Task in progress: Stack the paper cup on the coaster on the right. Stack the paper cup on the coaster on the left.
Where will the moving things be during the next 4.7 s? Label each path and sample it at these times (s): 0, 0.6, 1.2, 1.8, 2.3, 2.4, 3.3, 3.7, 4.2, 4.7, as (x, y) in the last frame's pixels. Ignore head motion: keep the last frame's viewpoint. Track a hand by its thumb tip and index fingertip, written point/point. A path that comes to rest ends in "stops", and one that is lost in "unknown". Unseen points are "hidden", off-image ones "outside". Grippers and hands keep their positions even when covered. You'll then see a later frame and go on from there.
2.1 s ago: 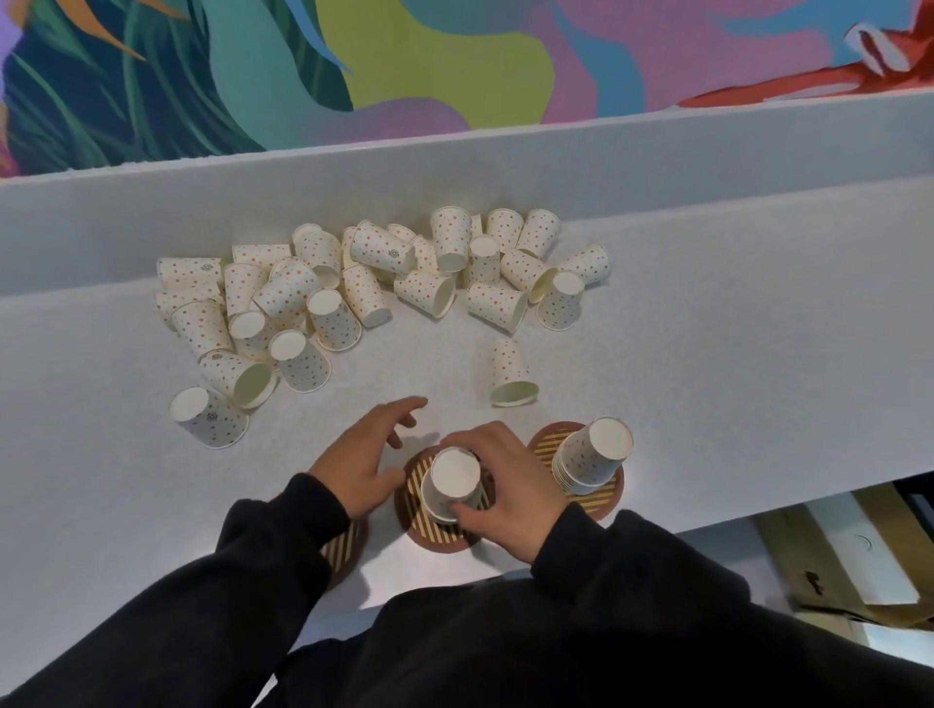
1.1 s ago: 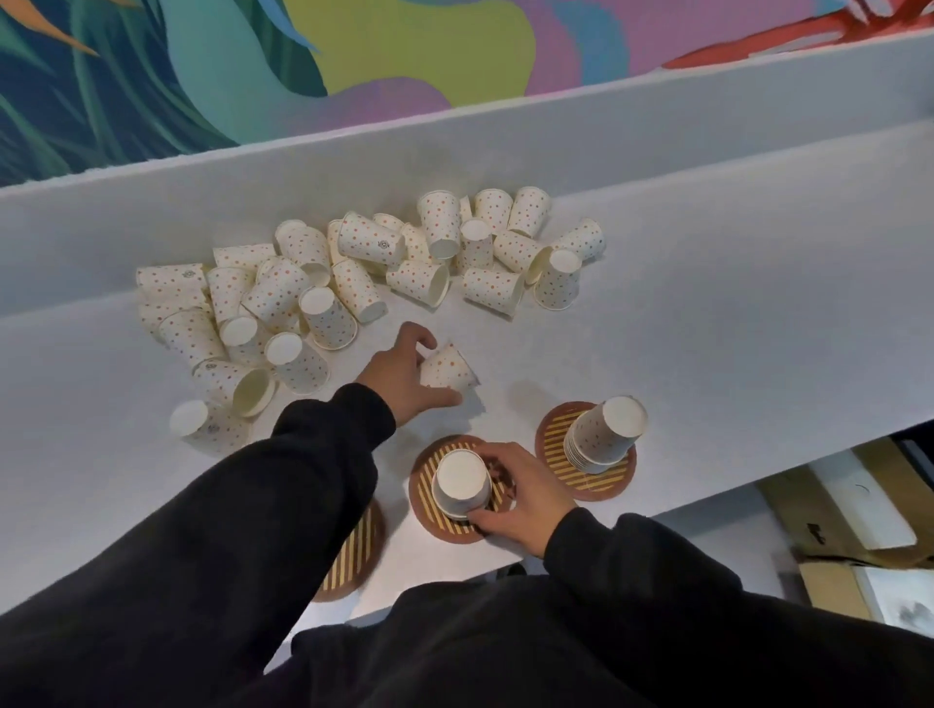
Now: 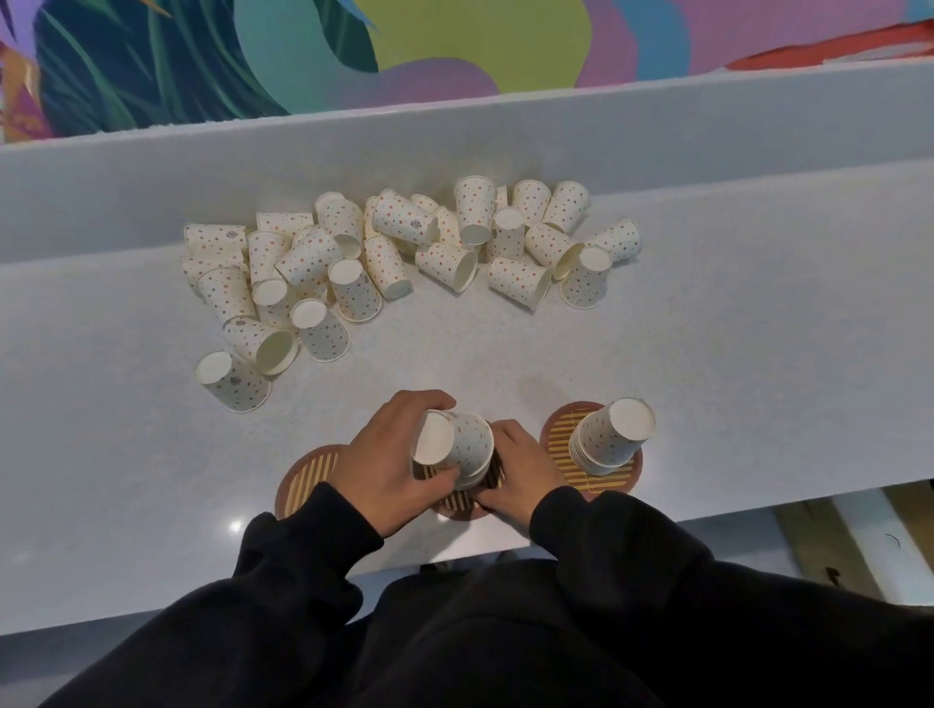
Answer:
dotted paper cup: (451, 441) (467, 446) (466, 448) (468, 449) (468, 459) (468, 459) (468, 459) (468, 459) (468, 459) hidden
dotted paper cup: (232, 380) (232, 380) (232, 380) (232, 380) (232, 380) (232, 380) (242, 395) (304, 391) (439, 401) (465, 455)
dotted paper cup: (318, 328) (318, 328) (318, 328) (318, 328) (318, 328) (318, 328) (308, 333) (343, 322) (481, 313) (493, 374)
left hand: (454, 472)/(450, 404) (472, 471)/(466, 396) (479, 479)/(463, 417) (477, 484)/(461, 420) (453, 491)/(450, 429) (430, 470)/(432, 424) (262, 401)/(241, 372) (313, 395)/(283, 364) (451, 429)/(430, 356) (484, 476)/(467, 409)
right hand: (471, 489)/(475, 425) (471, 487)/(475, 426) (472, 487)/(478, 429) (470, 489)/(479, 431) (476, 490)/(480, 429) (488, 489)/(482, 427) (313, 342)/(295, 309) (342, 319)/(334, 284) (495, 300)/(501, 249) (508, 377)/(514, 315)

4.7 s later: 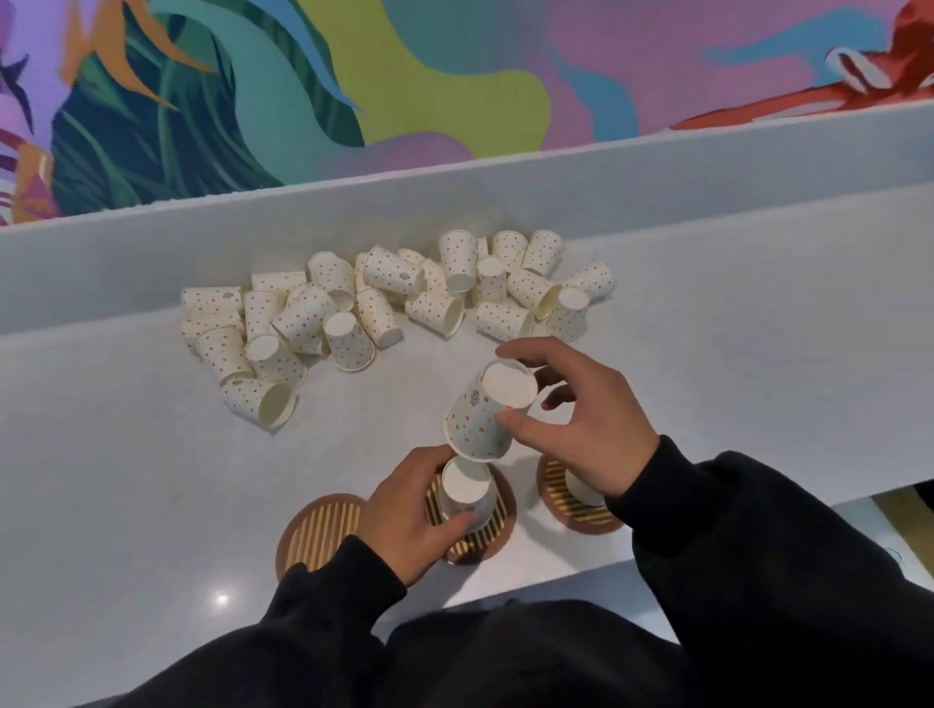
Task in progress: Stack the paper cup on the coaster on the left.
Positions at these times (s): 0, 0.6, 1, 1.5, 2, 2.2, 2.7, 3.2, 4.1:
dotted paper cup: (467, 492) (463, 515) hidden hidden hidden hidden hidden hidden hidden
dotted paper cup: (489, 410) (470, 476) (467, 488) stops
dotted paper cup: (258, 400) (258, 400) (258, 400) (258, 400) (258, 400) (264, 401) (316, 421) (339, 404) (413, 353)
dotted paper cup: (349, 340) (349, 340) (349, 340) (349, 340) (349, 340) (349, 340) (356, 350) (381, 347) (471, 312)
left hand: (486, 511)/(466, 447) (478, 518)/(456, 460) (479, 519)/(457, 462) (469, 527)/(456, 462) (292, 423)/(273, 394) (271, 415)/(246, 391) (295, 404)/(276, 409) (357, 414)/(320, 396) (427, 340)/(410, 307)
right hand: (503, 412)/(504, 355) (472, 490)/(460, 432) (463, 518)/(461, 446) (480, 533)/(476, 465) (436, 390)/(430, 368) (368, 342)/(373, 323) (347, 351)/(346, 336) (375, 326)/(384, 310) (490, 285)/(498, 271)

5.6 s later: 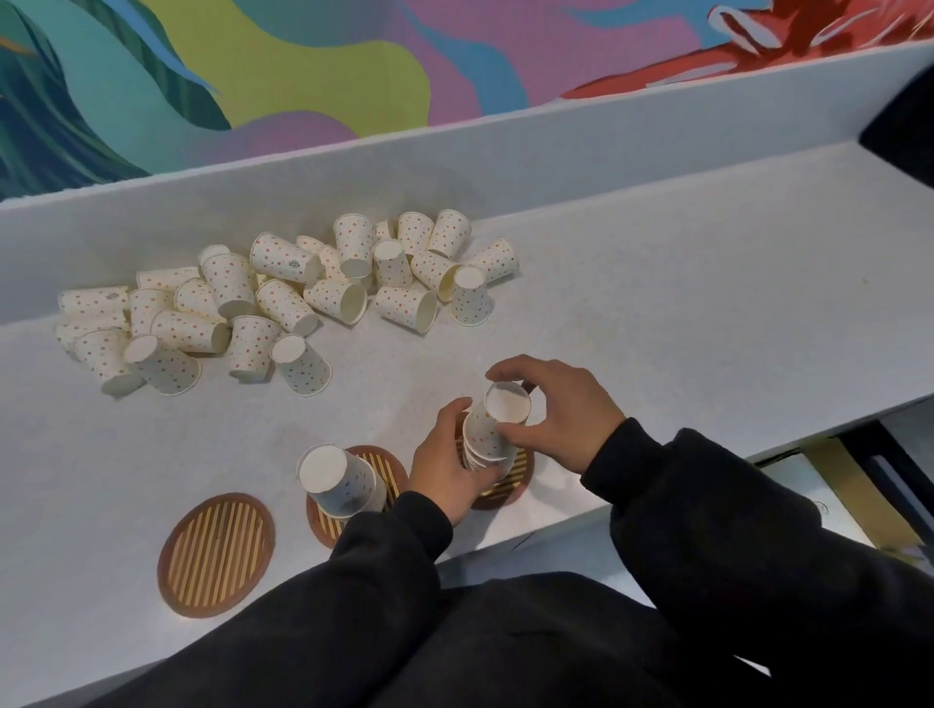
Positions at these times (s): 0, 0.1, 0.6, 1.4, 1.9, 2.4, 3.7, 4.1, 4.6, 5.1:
dotted paper cup: (498, 418) (496, 428) (488, 437) (488, 437) (488, 437) (488, 437) (488, 437) (488, 437) (488, 437) hidden
dotted paper cup: (301, 362) (301, 362) (301, 362) (301, 362) (301, 362) (301, 362) (284, 362) (346, 323) (489, 409) (490, 447)
dotted paper cup: (470, 293) (470, 293) (470, 293) (470, 293) (470, 293) hidden (415, 309) (445, 292) (544, 326) (499, 390)
left hand: (512, 463)/(474, 402) (513, 460)/(483, 404) (496, 472)/(471, 421) (471, 489)/(461, 426) (452, 478)/(449, 404) (222, 338)/(220, 311) (275, 364)/(268, 342) (349, 332)/(338, 271) (509, 420)/(495, 359) (503, 453)/(487, 399)
right hand: (500, 431)/(489, 379) (499, 442)/(486, 390) (493, 474)/(496, 430) (491, 480)/(493, 435) (515, 463)/(504, 416) (406, 304)/(399, 278) (377, 295)/(393, 263) (420, 279)/(430, 240) (539, 320)/(553, 277) (500, 399)/(503, 337)

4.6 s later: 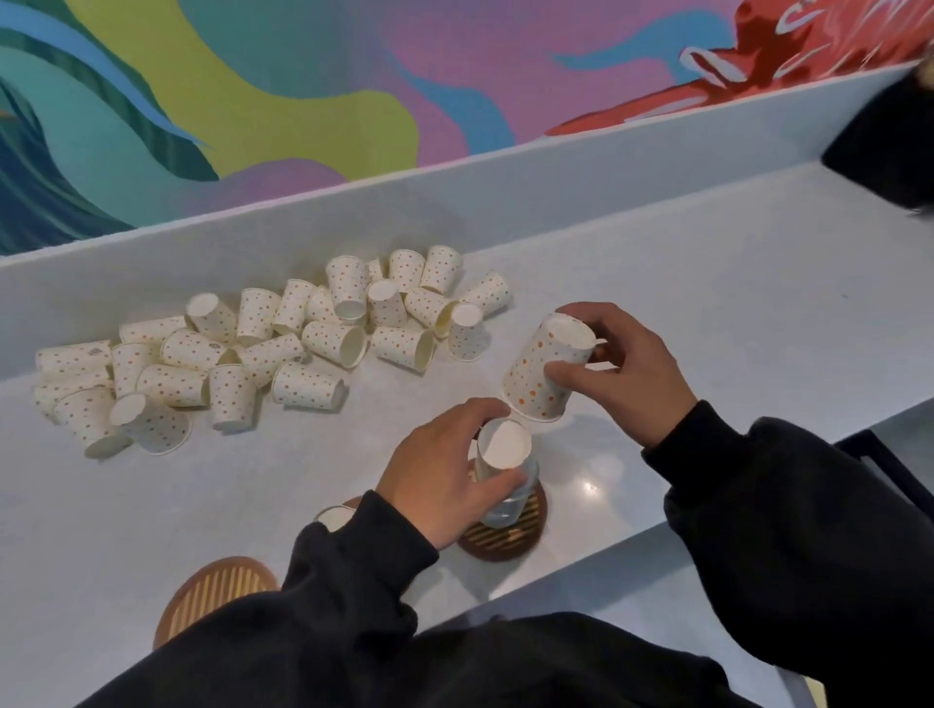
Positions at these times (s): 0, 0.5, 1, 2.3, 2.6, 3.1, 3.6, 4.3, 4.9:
dotted paper cup: (505, 460) (503, 494) hidden hidden hidden hidden hidden hidden hidden
dotted paper cup: (550, 366) (513, 436) (500, 474) stops
dotted paper cup: (308, 387) (308, 387) (308, 387) (308, 387) (308, 387) (320, 382) (286, 358) (353, 352) (347, 348)
dotted paper cup: (403, 347) (403, 347) (403, 347) (403, 347) (403, 347) (395, 349) (412, 383) (394, 375) (391, 380)
left hand: (528, 473)/(508, 409) (519, 501)/(497, 444) (520, 505)/(487, 451) (420, 395)/(422, 355) (325, 362)/(334, 336) (291, 411)/(312, 360) (319, 350)/(281, 351) (376, 360)/(371, 340) (373, 369)/(349, 341)
right hand: (551, 368)/(561, 324) (517, 451)/(514, 386) (501, 511)/(494, 447) (535, 405)/(525, 378) (466, 340)/(462, 322) (394, 363)/(399, 337) (409, 394)/(406, 362) (377, 334)/(391, 317) (450, 330)/(442, 290)

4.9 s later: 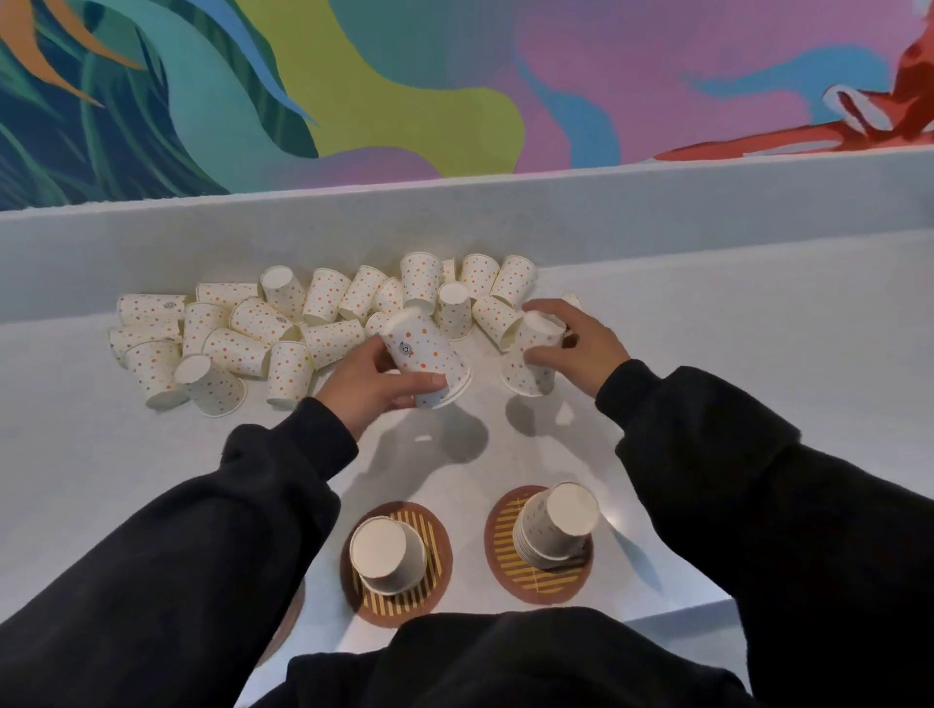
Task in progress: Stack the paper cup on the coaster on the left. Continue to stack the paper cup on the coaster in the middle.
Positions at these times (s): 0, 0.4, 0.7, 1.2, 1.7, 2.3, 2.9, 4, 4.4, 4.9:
dotted paper cup: (423, 355) (473, 415) (507, 483) (428, 478) (369, 539) (384, 550) (386, 554) stops
dotted paper cup: (451, 390) (518, 472) hidden hidden hidden hidden hidden hidden hidden hidden
dotted paper cup: (533, 352) (602, 440) (580, 508) (564, 531) (564, 531) (564, 531) (564, 531) hidden hidden hidden
dotted paper cup: (209, 384) (209, 384) (209, 384) (209, 384) (209, 384) (209, 384) (209, 384) (211, 387) (223, 412) (207, 365)
dotted paper cup: (289, 374) (289, 374) (289, 374) (289, 374) (289, 374) (289, 374) (289, 374) (289, 386) (306, 403) (289, 409)
left hand: (447, 383)/(422, 345) (501, 468)/(469, 367) (536, 536)/(502, 441) (460, 523)/(423, 438) (399, 569)/(361, 510) (407, 587)/(379, 520) (410, 609)/(374, 515) (198, 415)/(203, 367) (220, 419)/(216, 395) (205, 370)/(171, 329)
right hand: (527, 353)/(526, 308) (607, 460)/(608, 392) (578, 527)/(585, 465) (562, 520)/(580, 431) (395, 572)/(395, 509) (390, 599)/(397, 526) (402, 607)/(403, 512) (287, 390)/(259, 371) (295, 398)/(271, 380) (275, 419)/(278, 385)

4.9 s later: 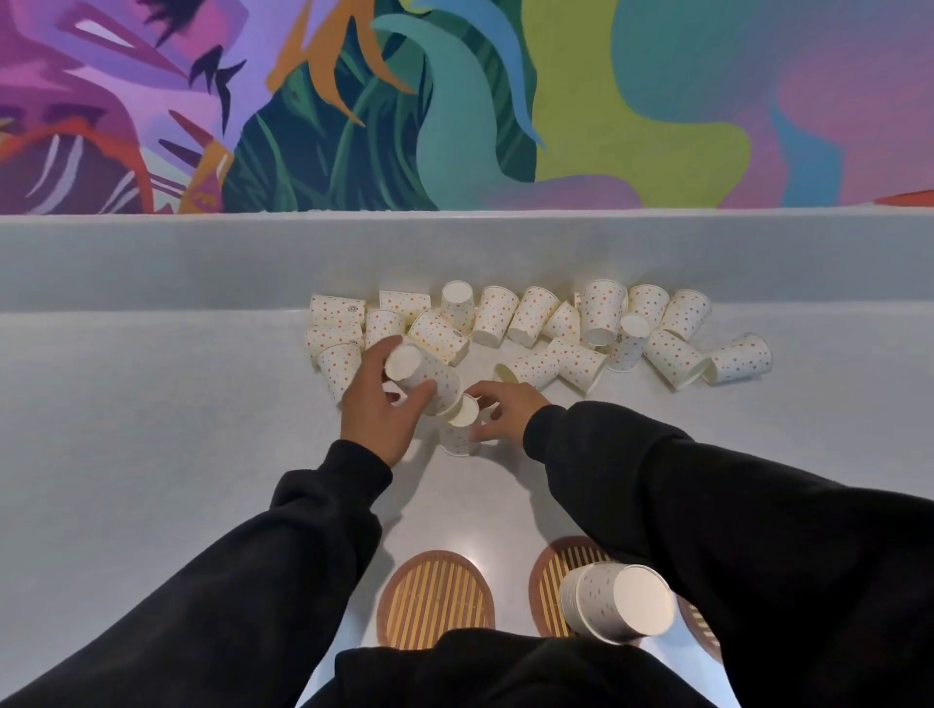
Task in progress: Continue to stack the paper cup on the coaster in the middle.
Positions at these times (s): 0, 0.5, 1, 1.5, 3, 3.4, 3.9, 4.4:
dotted paper cup: (423, 378) (453, 419) (438, 399) (442, 398) (469, 415) hidden hidden hidden
dotted paper cup: (530, 369) (530, 369) (508, 387) (496, 365) (475, 393) hidden hidden hidden
dotted paper cup: (563, 323) (563, 323) (563, 323) (563, 323) (503, 361) (495, 391) (461, 402) (454, 446)
dotted paper cup: (578, 363) (578, 363) (578, 363) (578, 363) (578, 363) (578, 363) (513, 391) (488, 421)
left hand: (430, 384)/(401, 341) (468, 437)/(455, 393) (454, 408)/(427, 377) (432, 386)/(435, 382) (452, 406)/(468, 414) (473, 399)/(480, 408) (442, 401)/(449, 414) (435, 428)/(450, 439)
right hand: (467, 435)/(463, 401) (495, 407)/(487, 384) (517, 393)/(503, 360) (502, 387)/(484, 344) (488, 373)/(509, 341) (486, 406)/(500, 360) (521, 411)/(524, 374) (517, 426)/(485, 388)

